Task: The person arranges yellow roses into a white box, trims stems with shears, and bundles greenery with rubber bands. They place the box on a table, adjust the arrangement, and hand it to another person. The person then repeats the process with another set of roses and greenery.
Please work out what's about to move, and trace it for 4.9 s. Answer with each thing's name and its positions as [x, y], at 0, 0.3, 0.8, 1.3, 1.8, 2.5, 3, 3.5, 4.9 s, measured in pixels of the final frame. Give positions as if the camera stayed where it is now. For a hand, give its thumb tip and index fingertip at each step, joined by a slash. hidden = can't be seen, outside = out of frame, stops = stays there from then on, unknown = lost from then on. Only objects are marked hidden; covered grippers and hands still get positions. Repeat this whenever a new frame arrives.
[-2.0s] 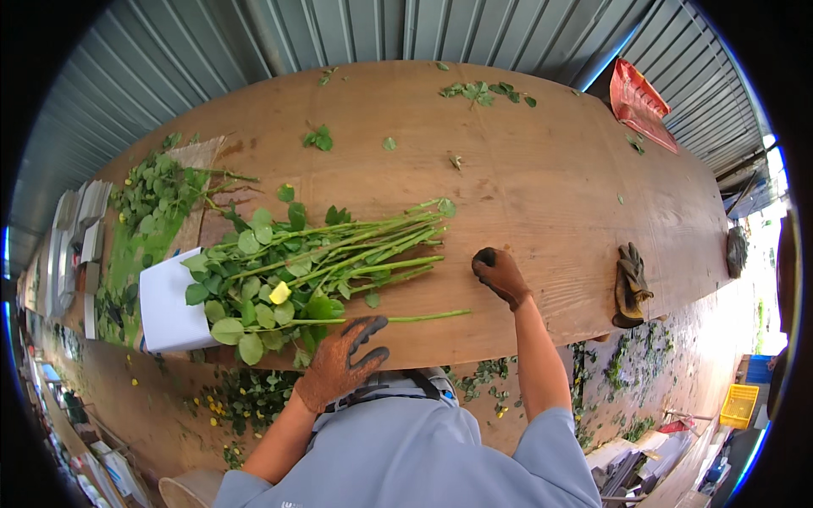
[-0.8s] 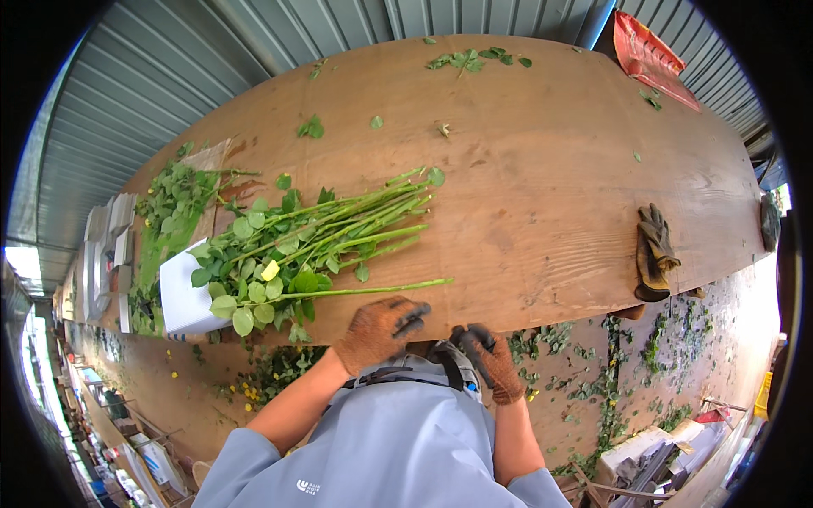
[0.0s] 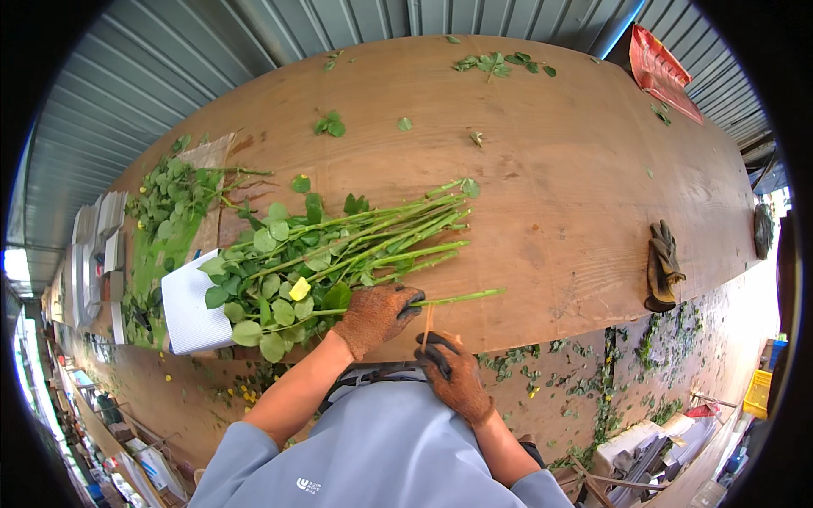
yellow rose bunch in white corrugated wrap: [286, 269] [284, 268] [296, 267] [283, 275] [282, 282] [273, 282] [280, 281] [276, 272] [289, 285]
tan rubber band: [427, 323] hidden hidden hidden [405, 310] [400, 264] [398, 302] [404, 235] [412, 266]
left hand: [417, 312]/[417, 296] [414, 329]/[421, 296] [395, 259]/[395, 210] [392, 307]/[408, 232] [388, 300]/[396, 252] [378, 282]/[390, 233] [390, 278]/[388, 245] [397, 266]/[384, 218] [406, 286]/[411, 242]
right hand: [422, 361]/[422, 347] [404, 335]/[405, 323] [418, 263]/[412, 252] [423, 256]/[397, 250] [391, 345]/[393, 336] [408, 278]/[398, 291] [380, 372]/[345, 349] [422, 283]/[416, 266] [537, 243]/[520, 245]

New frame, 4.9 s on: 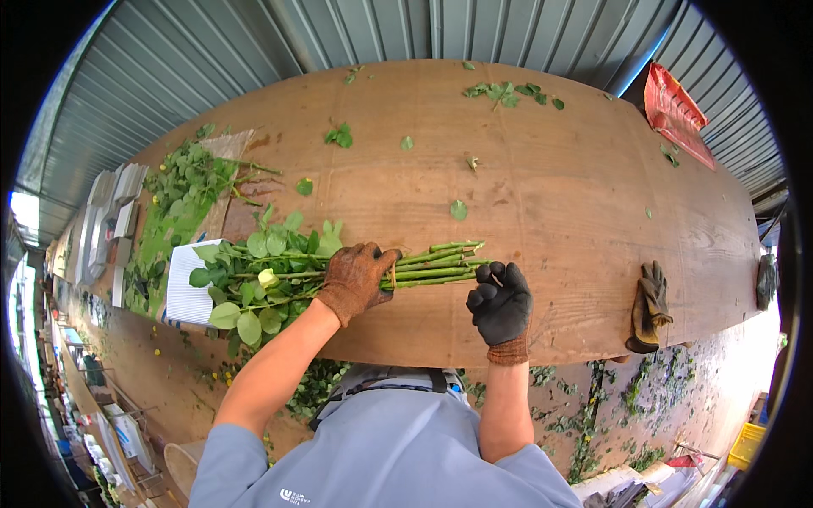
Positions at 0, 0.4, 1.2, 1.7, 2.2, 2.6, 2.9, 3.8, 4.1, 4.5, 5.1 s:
yellow rose bunch in white corrugated wrap: [280, 277] [278, 280] [279, 277] [264, 281] [181, 310] [239, 387] [248, 440] outside outside outside outside
tan rubber band: [393, 276] [395, 286] [421, 273] hidden hidden hidden hidden hidden hidden hidden hidden
left hand: [385, 293]/[394, 253] [388, 293]/[397, 257] [381, 301]/[366, 236] [191, 289]/[189, 289] [139, 395]/[135, 377] [224, 430]/[222, 412] [251, 492]/[244, 475] outside outside outside outside
right hand: [512, 267]/[494, 267] [364, 334]/[372, 320] [426, 281]/[407, 273] [436, 258]/[418, 249] [337, 214]/[335, 205] [237, 276]/[234, 270] [201, 373]/[200, 369] outside outside outside outside

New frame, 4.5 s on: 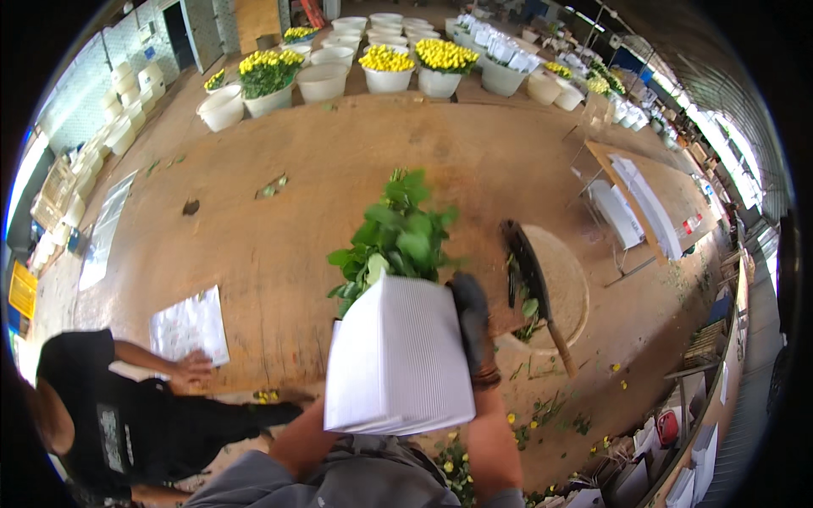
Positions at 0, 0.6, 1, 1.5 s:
yellow rose bunch in white corrugated wrap: [399, 298] [410, 207] [416, 222] [416, 222]
left hand: [364, 322]/[397, 318] [413, 297]/[434, 294] [447, 339]/[458, 334] [580, 427]/[575, 424]
right hand: [467, 317]/[464, 288] [399, 256]/[407, 235] [486, 334]/[481, 314] [546, 490]/[551, 469]

